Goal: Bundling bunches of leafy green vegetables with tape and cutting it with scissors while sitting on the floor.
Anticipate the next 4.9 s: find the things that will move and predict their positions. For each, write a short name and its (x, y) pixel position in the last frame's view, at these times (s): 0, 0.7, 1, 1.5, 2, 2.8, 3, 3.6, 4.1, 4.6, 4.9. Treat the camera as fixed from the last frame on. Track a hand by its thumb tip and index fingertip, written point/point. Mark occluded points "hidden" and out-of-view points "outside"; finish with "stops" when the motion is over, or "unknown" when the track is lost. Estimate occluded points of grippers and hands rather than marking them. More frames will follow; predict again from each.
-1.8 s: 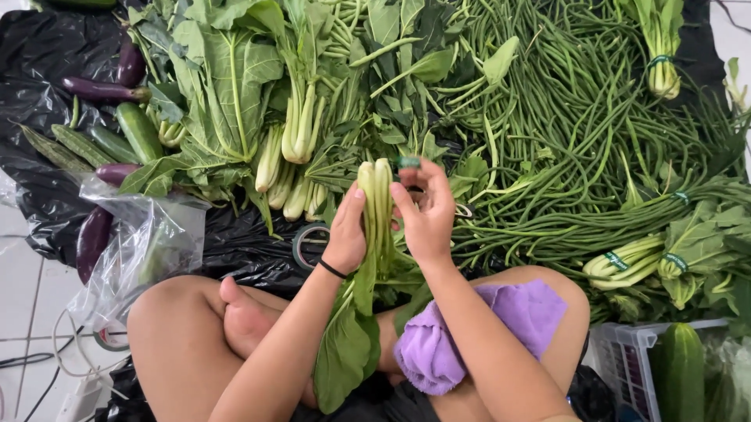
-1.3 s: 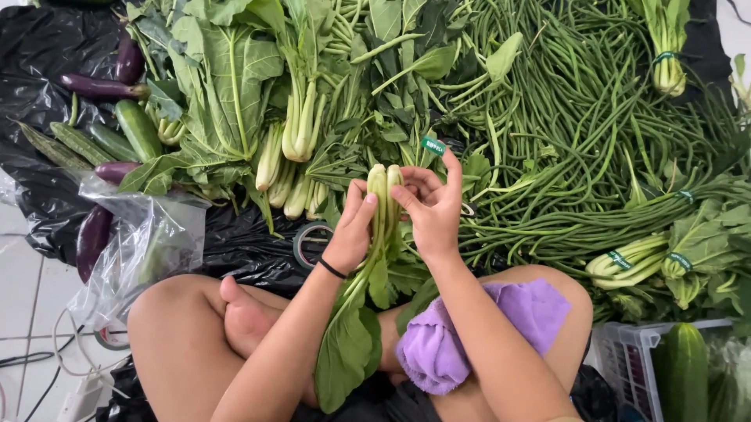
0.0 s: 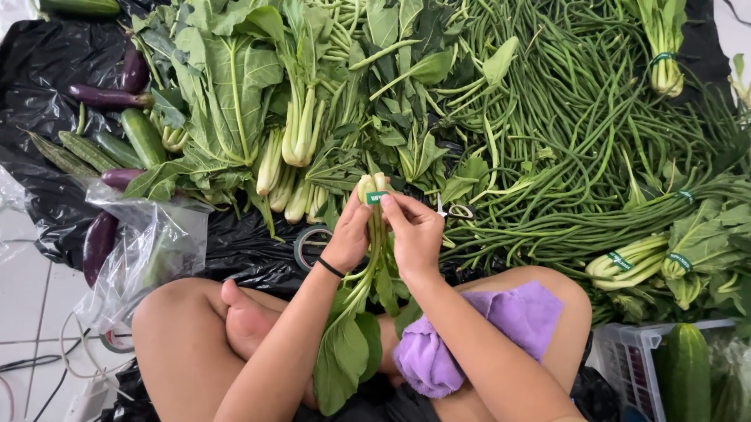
bunch of leafy greens with pale stalks: (368, 284) (368, 284) (368, 285) (368, 285) (367, 284) (362, 281) (365, 281) (366, 284) (361, 282) (372, 245) (357, 240)
strip of green printed tape: (377, 197) (375, 200) (377, 196) (376, 197) (381, 194) (362, 191) (374, 193) (377, 200) (374, 196) (321, 134) (346, 74)
left hand: (368, 204)/(374, 176) (367, 204)/(372, 176) (370, 205)/(377, 177) (372, 213)/(375, 177) (372, 194)/(385, 175) (349, 189)/(370, 175) (359, 190)/(380, 177) (365, 194)/(390, 185) (364, 193)/(379, 186) (311, 146)/(331, 106) (350, 94)/(347, 57)
right hand: (384, 201)/(384, 194) (379, 201)/(378, 192) (385, 199)/(384, 191) (382, 199)/(381, 192) (386, 198)/(387, 191) (404, 191)/(411, 186) (397, 190)/(399, 186) (382, 197)/(393, 187) (404, 187)/(400, 184) (396, 195)/(372, 186) (386, 247)/(366, 244)

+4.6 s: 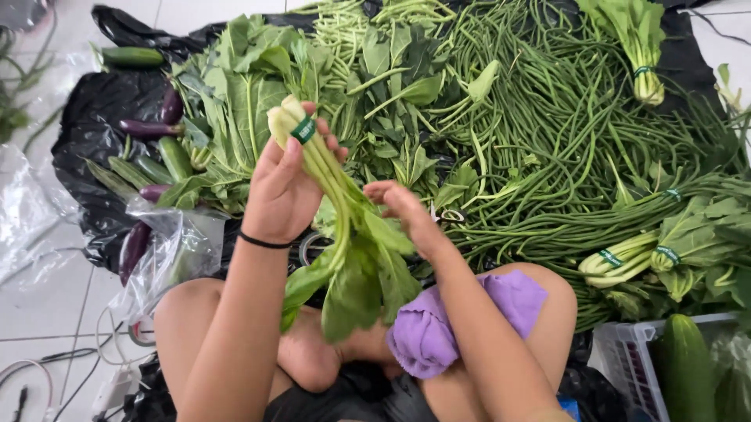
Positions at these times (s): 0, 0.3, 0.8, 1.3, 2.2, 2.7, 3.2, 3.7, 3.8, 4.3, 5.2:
bunch of leafy greens with pale stalks: (350, 223) (347, 231) (354, 203) (384, 230) (360, 226) (355, 281) (372, 285) (377, 288) (377, 287) (371, 295) (371, 295)
strip of green printed tape: (303, 130) (319, 82) hidden hidden hidden hidden hidden hidden hidden hidden hidden
left hand: (293, 139)/(311, 109) (321, 96)/(320, 70) (343, 147)/(318, 119) (352, 146)/(348, 127) (297, 125)/(312, 113) (324, 162)/(333, 162) (367, 182)/(373, 184) (371, 192)/(365, 189) (366, 196)/(362, 192) (318, 246)/(320, 245) (335, 262)/(330, 253)
right hand: (382, 190)/(364, 186) (379, 241)/(362, 240) (367, 211)/(390, 154) (363, 230)/(358, 223) (356, 267)/(357, 242) (381, 239)/(392, 261) (378, 192)/(384, 186) (381, 199)/(388, 185) (382, 201)/(385, 190) (394, 200)/(393, 195) (371, 240)/(374, 223)

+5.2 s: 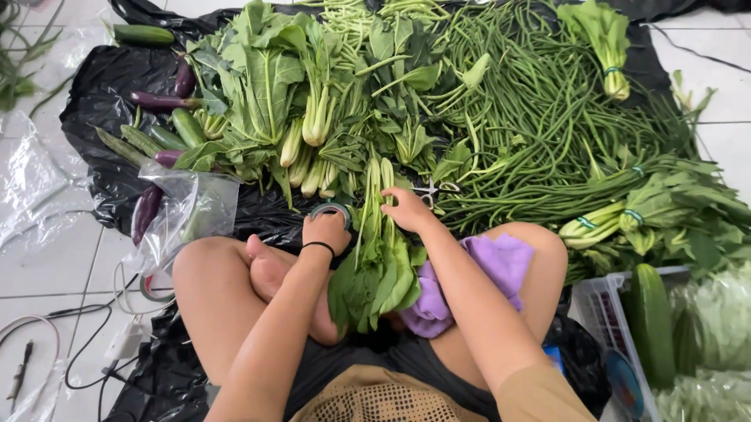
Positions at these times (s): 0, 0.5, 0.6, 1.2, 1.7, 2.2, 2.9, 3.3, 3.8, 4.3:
roll of green tape: (331, 218) (378, 191) (377, 190) (384, 184) (387, 180) (378, 192) (372, 191) stops
left hand: (344, 231)/(338, 224) (361, 211)/(368, 203) (364, 214)/(370, 205) (370, 204)/(377, 199) (371, 194)/(385, 192) (390, 219)/(386, 197) (384, 196)/(378, 192) (383, 200)/(377, 195) (381, 198)/(373, 203) (380, 195)/(372, 200)
right hand: (381, 206)/(382, 194) (401, 194)/(391, 173) (405, 191)/(395, 169) (400, 187)/(403, 165) (407, 178)/(405, 172) (394, 186)/(393, 183) (404, 186)/(401, 192) (396, 184)/(402, 179) (397, 186)/(397, 187) (404, 181)/(404, 186)

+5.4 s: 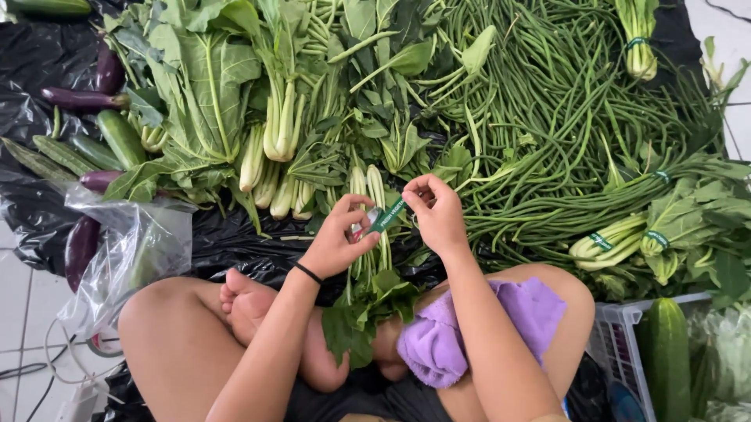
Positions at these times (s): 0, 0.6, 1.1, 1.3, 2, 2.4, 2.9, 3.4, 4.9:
roll of green tape: (365, 226) (372, 247) (371, 246) (371, 246) (371, 250) (372, 248) (370, 254) (367, 248) (365, 260)
small metal scissors: hidden hidden hidden hidden hidden hidden hidden (420, 209) (412, 252)
left hand: (379, 235)/(364, 237) (388, 267)/(388, 213) (385, 265)/(386, 212) (385, 265)/(389, 212) (389, 256)/(388, 209) (388, 266)/(387, 210) (384, 277)/(388, 209) (380, 265)/(372, 196) (380, 272)/(379, 200)
right hand: (404, 196)/(405, 194) (398, 196)/(398, 187) (407, 183)/(398, 194) (397, 192)/(396, 195) (409, 186)/(407, 191) (403, 187)/(400, 193) (409, 183)/(412, 174) (419, 226)/(430, 201) (412, 266)/(410, 252)

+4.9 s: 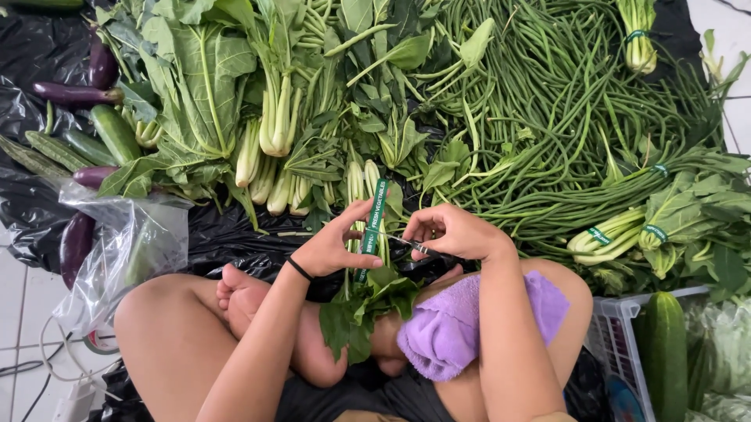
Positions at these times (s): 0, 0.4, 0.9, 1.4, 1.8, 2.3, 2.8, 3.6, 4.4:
bunch of leafy greens with pale stalks: (368, 279) (368, 279) (368, 279) (368, 279) (368, 279) (368, 279) (368, 279) (367, 257) (363, 269)
roll of green tape: (364, 253) (364, 253) (364, 246) (356, 233) (368, 237) (367, 238) (337, 239) (298, 239) (298, 239)
small metal scissors: (411, 245) (409, 245) (406, 241) (441, 198) (451, 205) stops
strip of green printed tape: hidden hidden (370, 199) (347, 182) (372, 199) (386, 186) (386, 172) (385, 152) (392, 146)
left hand: (379, 266)/(378, 194) (379, 268)/(378, 197) (381, 261)/(366, 190) (373, 236)/(351, 172) (380, 262)/(372, 193) (384, 264)/(377, 194) (330, 223)/(321, 214) (354, 196)/(346, 192) (346, 202)/(337, 179)
right hand: (411, 259)/(409, 245) (411, 261)/(408, 245) (414, 253)/(405, 242) (442, 202)/(438, 202) (383, 183)/(375, 178) (406, 164)/(404, 163) (392, 175)/(409, 134) (371, 198)/(399, 149) (364, 199)/(413, 143)

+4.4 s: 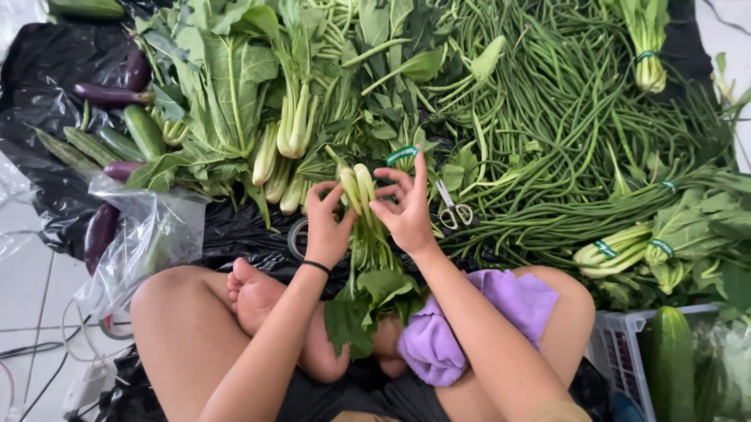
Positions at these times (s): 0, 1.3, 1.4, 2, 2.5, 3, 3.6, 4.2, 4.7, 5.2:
bunch of leafy greens with pale stalks: (371, 264) (336, 272) (365, 286) (370, 307) (373, 291) stops
strip of green printed tape: (401, 154) (434, 157) (409, 161) (422, 159) (416, 151) (399, 173) (372, 184) (374, 186) (381, 187) (383, 186)
left hand: (356, 206)/(349, 184) (232, 46)/(276, 12) (260, 63)/(285, 24) (374, 201)/(378, 182) (365, 194)/(377, 183) (380, 198)/(372, 184) (382, 203)/(364, 202) (381, 201)/(356, 201) (382, 201)/(370, 188) (384, 200)/(372, 187)
right hand: (374, 204)/(421, 151) (419, 183)/(444, 148) (417, 186)/(400, 164) (393, 195)/(429, 154) (386, 190)/(426, 143) (396, 176)/(395, 163) (376, 188)/(379, 175) (380, 191)/(384, 179) (382, 187)/(387, 176) (388, 183)/(393, 174)

